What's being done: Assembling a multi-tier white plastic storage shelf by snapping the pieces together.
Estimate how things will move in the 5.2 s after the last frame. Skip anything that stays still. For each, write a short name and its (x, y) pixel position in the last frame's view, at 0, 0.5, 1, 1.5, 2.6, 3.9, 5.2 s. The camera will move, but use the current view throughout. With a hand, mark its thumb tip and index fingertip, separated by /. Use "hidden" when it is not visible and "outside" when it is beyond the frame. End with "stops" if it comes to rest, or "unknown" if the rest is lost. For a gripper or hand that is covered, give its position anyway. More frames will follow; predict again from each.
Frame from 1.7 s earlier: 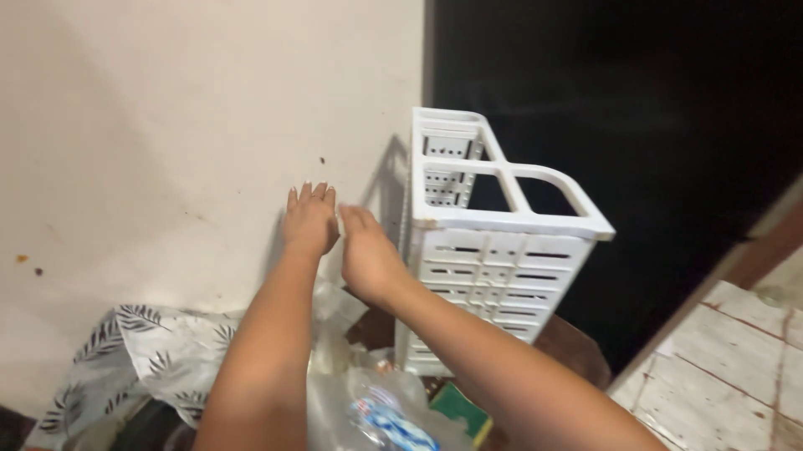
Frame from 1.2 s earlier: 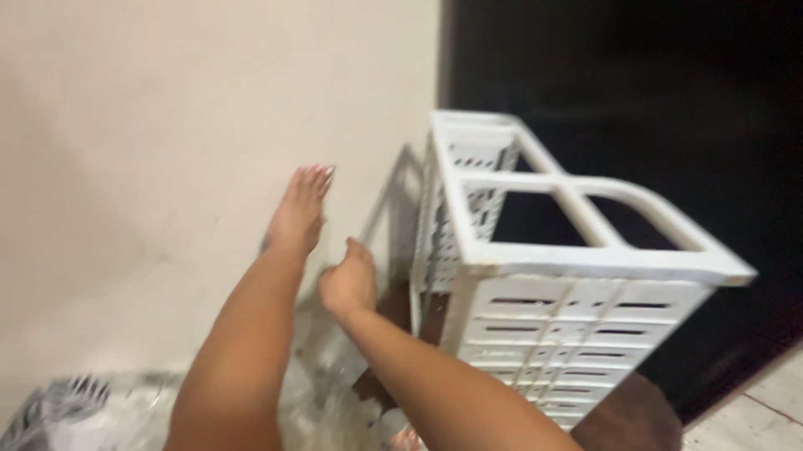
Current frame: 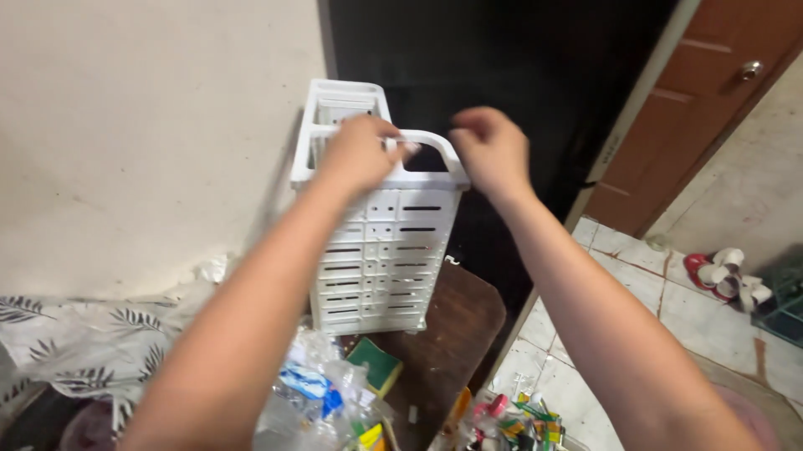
white plastic storage shelf: (374, 213) (381, 229) (392, 279) (395, 290) (379, 309) (383, 287) (467, 336)
left hand: (411, 150)/(399, 138) (454, 190)/(429, 176) (410, 162)/(399, 152) (421, 188)/(410, 177) (400, 179)/(372, 173) (422, 177)/(403, 186) (392, 198)/(390, 188)
right hand: (452, 139)/(448, 126) (464, 179)/(432, 195) (408, 175)/(406, 174) (413, 180)/(405, 184) (387, 182)/(371, 186) (409, 202)/(393, 202) (377, 225)/(398, 213)

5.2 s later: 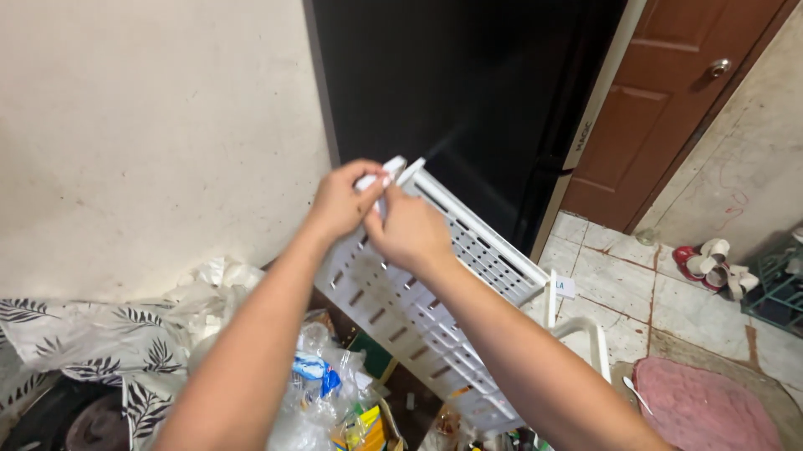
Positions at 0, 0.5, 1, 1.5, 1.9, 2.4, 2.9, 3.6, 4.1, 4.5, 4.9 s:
white plastic storage shelf: (452, 301) (457, 318) (457, 312) (455, 311) (458, 310) (458, 320) (466, 330) (462, 318) (465, 322) (461, 323) (465, 314)
left hand: (382, 180)/(380, 171) (355, 249)/(343, 243) (360, 249)/(346, 254) (359, 248)/(348, 247) (357, 249)/(347, 250) (333, 266)/(334, 265) (366, 275)/(338, 260) (438, 326)/(412, 289) (442, 329)/(414, 289) (437, 329)/(409, 313) (374, 246)/(354, 238)
right hand: (369, 202)/(388, 193) (331, 284)/(350, 265) (337, 287)/(353, 284) (331, 289)/(354, 286) (332, 290)/(352, 287) (337, 282)/(355, 271) (346, 245)/(351, 237) (325, 280)/(332, 273) (331, 275)/(337, 268) (349, 271)/(348, 255) (348, 264)/(346, 269)

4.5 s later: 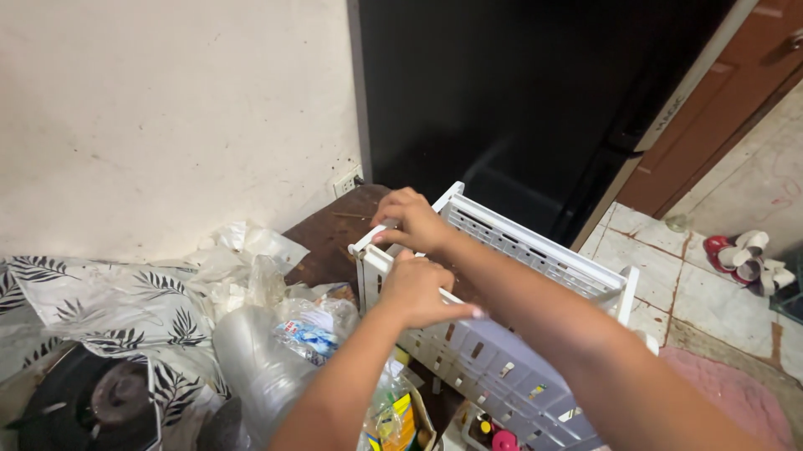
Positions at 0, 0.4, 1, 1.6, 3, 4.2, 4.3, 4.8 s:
white plastic storage shelf: (502, 313) (498, 300) (492, 295) (486, 296) (487, 293) (484, 310) (485, 307) (484, 297)
left hand: (477, 320)/(442, 299) (403, 221)/(381, 210) (404, 213)/(392, 213) (398, 215)/(386, 215) (369, 206)/(346, 223) (374, 212)/(362, 221) (375, 213)/(362, 221) (376, 199)/(360, 222)
right hand: (377, 248)/(375, 231) (373, 239)/(370, 243) (367, 255)/(366, 249) (360, 253)/(372, 260) (367, 244)/(381, 258) (368, 270)/(384, 258) (368, 269)/(386, 254) (372, 268)/(391, 247)

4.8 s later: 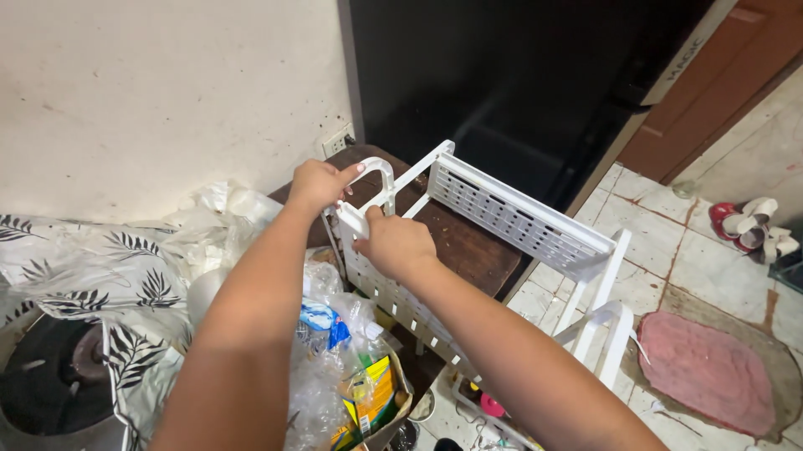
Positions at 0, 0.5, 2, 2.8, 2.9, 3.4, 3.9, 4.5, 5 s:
white plastic storage shelf: (477, 278) (483, 281) (494, 276) (526, 239) (528, 238) (517, 210) (503, 143) (430, 133) (427, 168)
left hand: (363, 169)/(345, 193) (359, 170)/(341, 192) (301, 141)/(339, 167) (334, 136)/(361, 148) (339, 124)/(364, 137) (341, 158)/(362, 158) (323, 83)/(324, 73) (393, 79)/(372, 18) (416, 128)/(399, 78)
right hand: (355, 246)/(377, 223) (364, 255)/(383, 236) (389, 212)/(400, 181) (432, 134)/(436, 98) (434, 133)/(437, 99) (456, 81)/(461, 46) outside (546, 31)/outside (529, 97)/(533, 66)

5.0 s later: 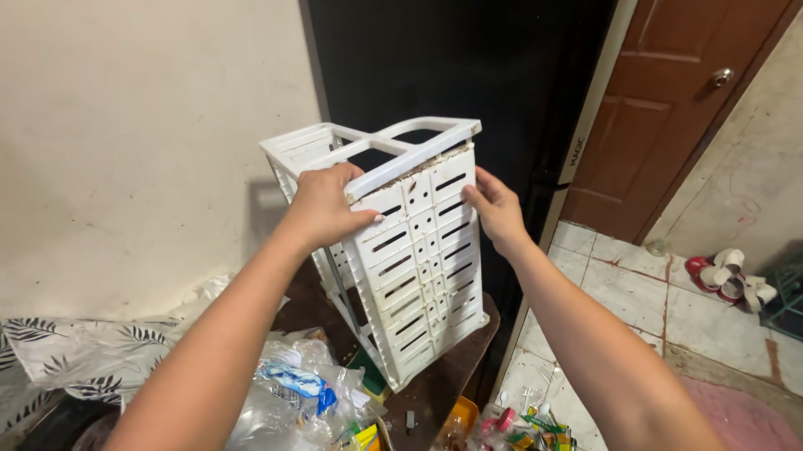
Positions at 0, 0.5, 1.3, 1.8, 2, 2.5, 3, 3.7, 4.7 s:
white plastic storage shelf: (391, 244) (384, 250) (397, 246) (394, 246) (397, 243) (393, 240) (382, 237) (385, 233) (373, 229)
left hand: (376, 215)/(362, 182) (398, 235)/(389, 201) (419, 245)/(412, 208) (424, 247)/(412, 204) (416, 253)/(419, 205) (423, 242)/(419, 205) (416, 231)/(406, 204) (421, 232)/(411, 202) (401, 217)/(394, 215)
right hand: (465, 187)/(467, 165) (473, 212)/(490, 192) (445, 225)/(465, 227) (469, 204)/(478, 192) (479, 220)/(483, 206) (470, 241)/(460, 205) (461, 260)/(449, 227) (465, 285)/(466, 280) (360, 218)/(365, 174)

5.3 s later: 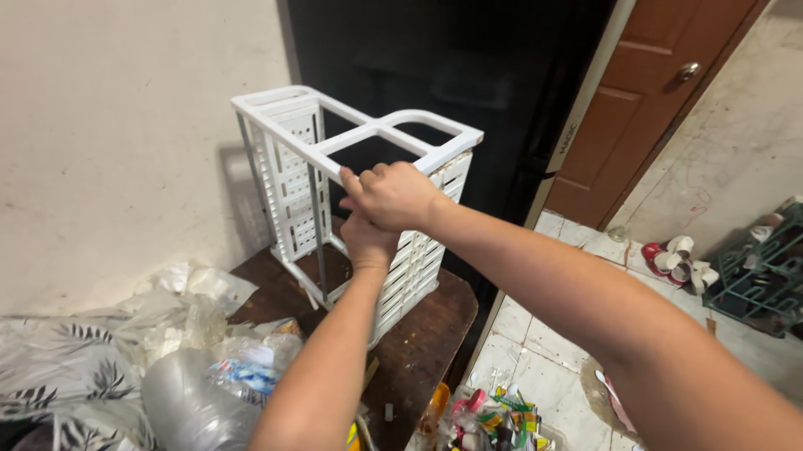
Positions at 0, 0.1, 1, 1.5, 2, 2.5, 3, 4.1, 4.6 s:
white plastic storage shelf: (351, 207) (354, 202) (327, 153) (292, 146) (234, 169) (245, 188) (290, 221) (327, 233) (328, 237)
left hand: (398, 205)/(383, 207) (400, 203)/(386, 206) (441, 188)/(420, 172) (427, 208)/(412, 174) (388, 229)/(388, 182) (379, 211)/(391, 161) (392, 205)/(404, 173) (431, 183)/(427, 199) (422, 197)/(413, 202)
right hand: (349, 201)/(348, 168) (350, 203)/(349, 165) (419, 154)/(420, 123) (419, 164)/(430, 124) (418, 169)/(430, 156) (430, 134)/(437, 144) (443, 144)/(442, 167) (433, 187)/(425, 216) (428, 195)/(415, 209)

